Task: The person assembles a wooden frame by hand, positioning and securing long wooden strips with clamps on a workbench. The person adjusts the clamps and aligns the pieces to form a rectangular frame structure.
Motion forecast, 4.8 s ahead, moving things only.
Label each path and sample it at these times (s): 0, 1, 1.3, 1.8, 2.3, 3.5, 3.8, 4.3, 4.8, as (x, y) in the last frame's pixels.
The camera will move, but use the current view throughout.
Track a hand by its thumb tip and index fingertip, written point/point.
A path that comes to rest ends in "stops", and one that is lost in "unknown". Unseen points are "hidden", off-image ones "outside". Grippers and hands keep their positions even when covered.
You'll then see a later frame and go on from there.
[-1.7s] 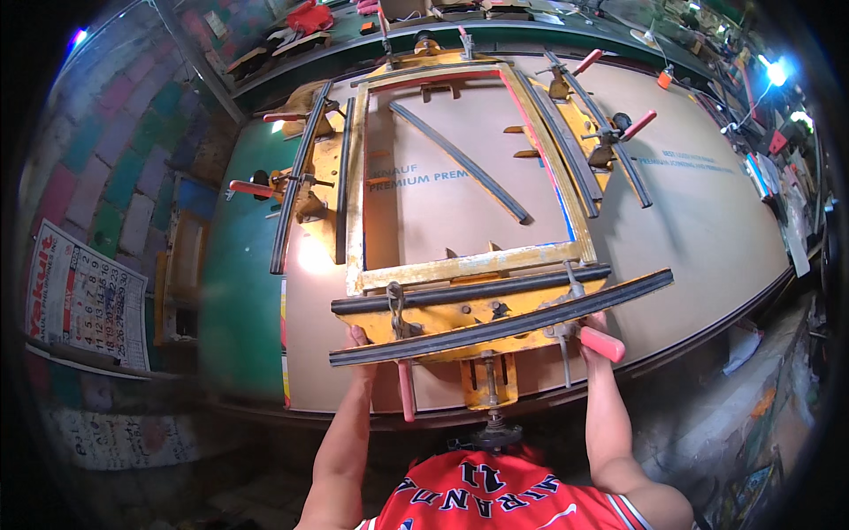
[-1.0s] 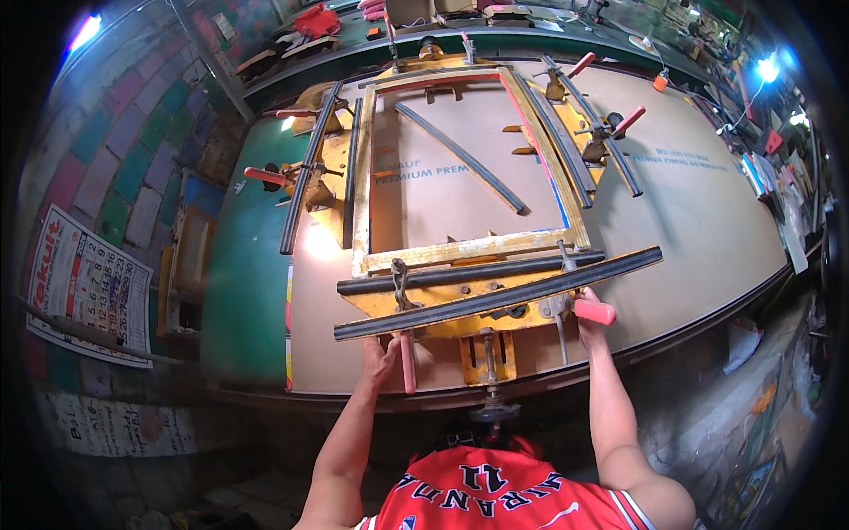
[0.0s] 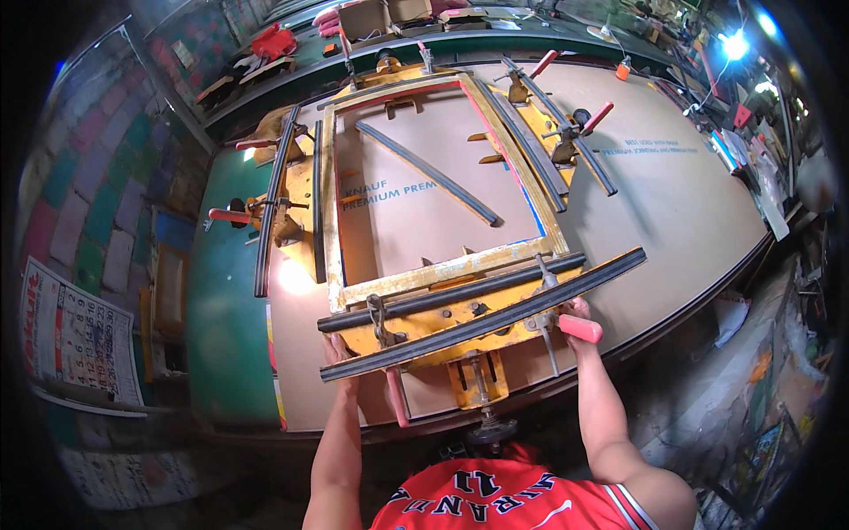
yellow stretcher jaw with red-handled clamps: (454, 315) (537, 303) stops
left hand: (334, 333)/(338, 325) (303, 334)/(307, 345) (472, 262)/(464, 255) (509, 211)/(494, 203) (509, 165)/(481, 158) (496, 142)/(483, 147) (498, 143)/(485, 148) (494, 146)/(485, 150) (504, 140)/(479, 146)
right hand: (560, 299)/(557, 297) (579, 272)/(575, 270) (578, 226)/(575, 216) (598, 242)/(595, 237) (603, 191)/(605, 183) (573, 134)/(575, 129) (566, 141)/(568, 141) stops

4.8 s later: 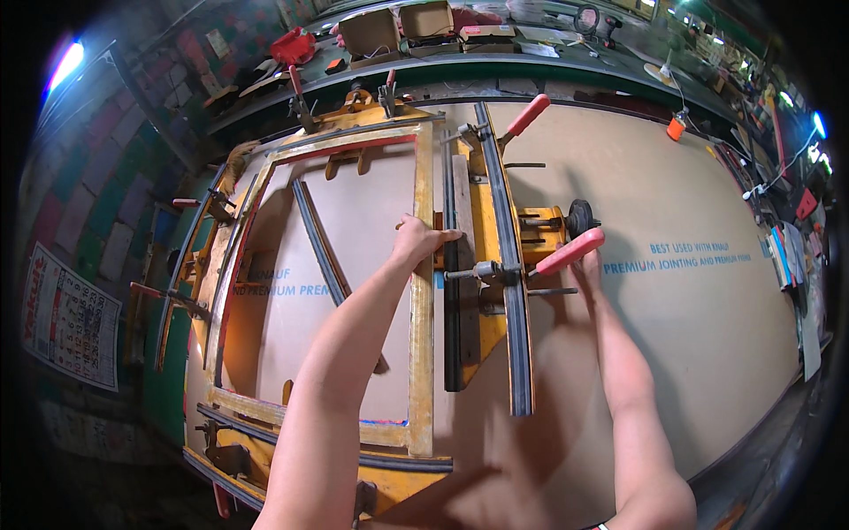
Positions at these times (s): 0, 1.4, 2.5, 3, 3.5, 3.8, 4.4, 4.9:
flat brown wooden strip: (464, 252) (464, 252) (363, 250) (360, 287) stops
left hand: (451, 232)/(421, 234) (465, 238)/(410, 217) (356, 244)/(355, 251) (422, 234)/(380, 224) (459, 244)/(410, 230) (458, 242)/(416, 227) stops
right hand: (556, 246)/(570, 238) (580, 236)/(590, 203) (570, 231)/(571, 212) (576, 231)/(579, 206) (581, 234)/(585, 215) (576, 265)/(587, 250) (563, 210)/(567, 194) (601, 256)/(608, 260)

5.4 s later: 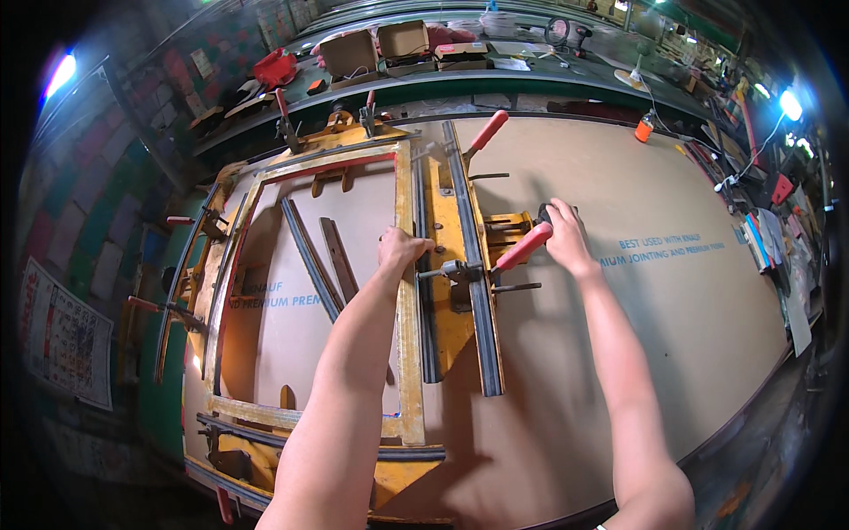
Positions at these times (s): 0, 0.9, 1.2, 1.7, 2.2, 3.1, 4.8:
yellow stretcher jaw with red-handled clamps: (454, 245) (455, 245) (454, 244) (454, 251) (453, 253) (450, 252) (442, 258)
left hand: (423, 248)/(406, 250) (421, 249)/(407, 250) (413, 251)/(421, 246) (423, 255)/(406, 256) (422, 253)/(414, 258) (408, 251)/(402, 255) (197, 401)/(198, 385)
right hand: (543, 223)/(547, 212) (529, 267)/(544, 255) (518, 241)/(525, 244) (524, 249)/(524, 251) (526, 254)/(525, 257) (525, 255)/(524, 257) (318, 397)/(341, 385)

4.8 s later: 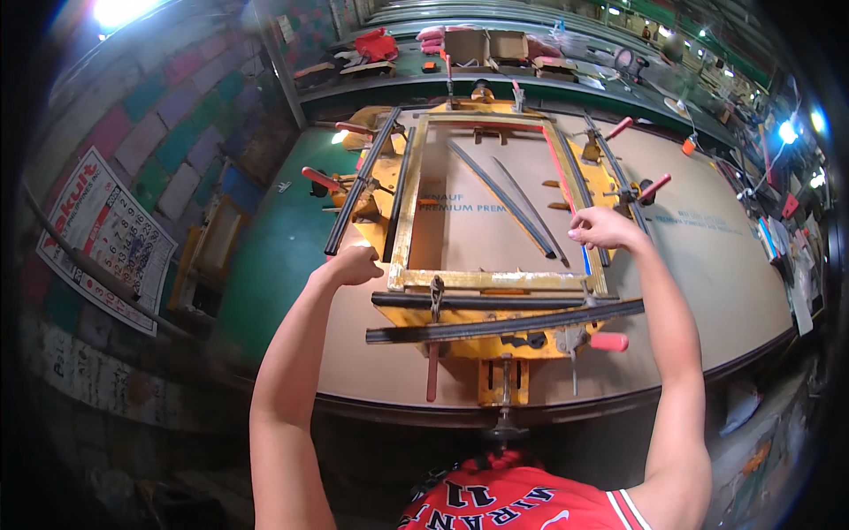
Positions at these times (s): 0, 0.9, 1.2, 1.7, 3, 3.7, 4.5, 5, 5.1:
left hand: (381, 273)/(376, 263) (302, 210)/(303, 213) (333, 241)/(336, 240) (390, 256)/(386, 250) (398, 253)/(398, 243) (396, 258)/(399, 255) (395, 250)/(398, 240) stops
right hand: (571, 234)/(576, 233) (467, 210)/(481, 203) (418, 194)/(451, 183) (411, 198)/(437, 188) (416, 200)/(448, 190) (456, 204)/(468, 205) (477, 218)/(486, 216) stops

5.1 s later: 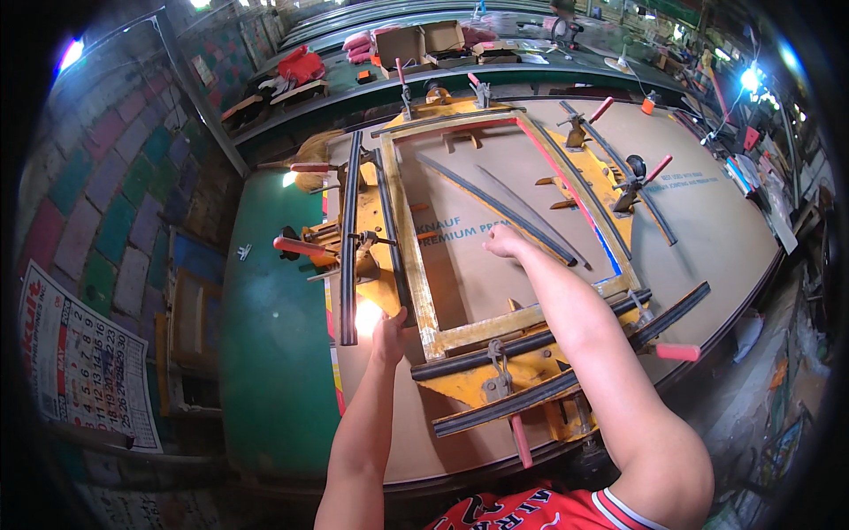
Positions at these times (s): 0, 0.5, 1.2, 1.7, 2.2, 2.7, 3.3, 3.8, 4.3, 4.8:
long yellow clamp bar with black rubber face: (568, 382) (568, 382) (568, 382) (568, 382) (568, 382) (568, 382) (568, 382) (568, 382) (568, 382) (596, 378)
left hand: (403, 309)/(403, 296) (404, 315)/(406, 315) (380, 354)/(380, 353) (367, 369)/(351, 358) (398, 347)/(391, 338) (467, 341)/(462, 330) (501, 390)/(492, 377) (377, 479)/(358, 459) (406, 475)/(400, 455) (460, 426)/(449, 401)
right hand: (485, 247)/(490, 239) (489, 249)/(497, 234) (484, 254)/(489, 236) (497, 264)/(504, 246) (506, 276)/(513, 260) (532, 256)/(530, 231) (563, 339)/(545, 296) (441, 431)/(410, 386) (459, 455)/(450, 432) (591, 383)/(585, 357)

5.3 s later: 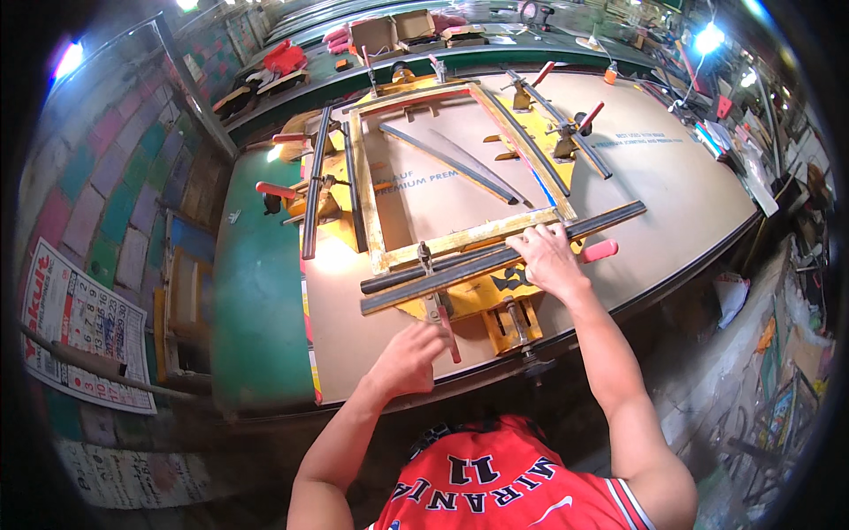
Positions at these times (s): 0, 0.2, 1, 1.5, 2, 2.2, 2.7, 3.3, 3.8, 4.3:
long yellow clamp bar with black rubber face: (504, 256) (501, 229) (526, 217) (528, 213) (499, 244) (499, 257) (510, 258) (517, 261) stops
left hand: (435, 350)/(441, 342) (461, 360)/(462, 351) (470, 302)/(454, 317) (479, 305)/(483, 307) (501, 325)/(508, 313) (495, 310)/(503, 296) (494, 290)/(503, 280) (543, 278)/(553, 268) (617, 190)/(619, 178) (587, 164)/(576, 170)
right hand: (535, 255)/(515, 240) (552, 231)/(529, 212) (568, 227)/(543, 213) (557, 226)/(550, 212) (518, 251)/(517, 253) (511, 262)/(509, 268) (509, 262)/(497, 258) (575, 201)/(567, 189) (605, 140)/(604, 132) (572, 112)/(575, 113)

